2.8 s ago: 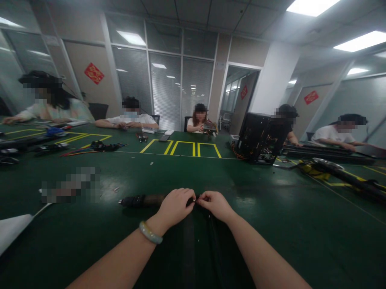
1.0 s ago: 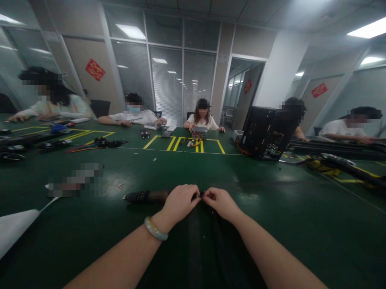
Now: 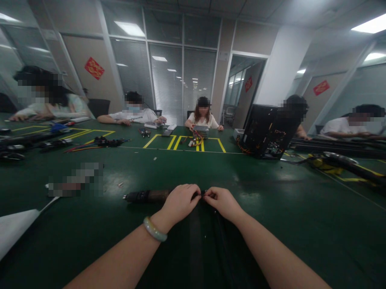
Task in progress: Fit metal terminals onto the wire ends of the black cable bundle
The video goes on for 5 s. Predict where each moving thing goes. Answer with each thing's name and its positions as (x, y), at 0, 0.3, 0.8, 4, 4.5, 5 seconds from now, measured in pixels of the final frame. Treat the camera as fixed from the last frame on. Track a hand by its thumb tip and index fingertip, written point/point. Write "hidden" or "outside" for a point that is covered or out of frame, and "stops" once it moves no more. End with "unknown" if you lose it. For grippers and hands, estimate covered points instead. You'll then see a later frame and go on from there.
left hand: (199, 197)/(199, 195) (197, 197)/(199, 194) (198, 198)/(201, 197) (201, 201)/(200, 186) (201, 200)/(200, 185) (224, 244)/(228, 225)

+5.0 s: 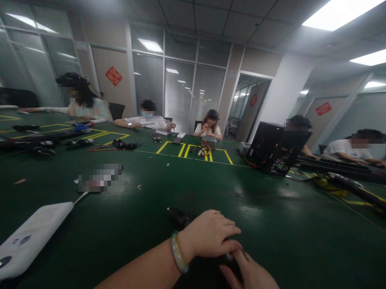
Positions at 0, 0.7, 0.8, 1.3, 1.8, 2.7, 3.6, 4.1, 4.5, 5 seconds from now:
black cable bundle with cylindrical body: (199, 229) (180, 198) (179, 198) (179, 200) (178, 206) (182, 201) stops
left hand: (242, 249)/(244, 233) (207, 194)/(206, 189) (207, 193)/(206, 192) (208, 199)/(207, 198) (207, 215)/(208, 205) (213, 211)/(212, 204) (213, 208)/(213, 207) stops
right hand: (227, 268)/(224, 253) (205, 206)/(208, 187) (214, 201)/(214, 191) (224, 228)/(220, 224) (221, 211)/(221, 206) (218, 207)/(217, 208) (218, 208)/(219, 209) (218, 210)/(220, 211) (219, 210)/(221, 211) (217, 211)/(218, 212)

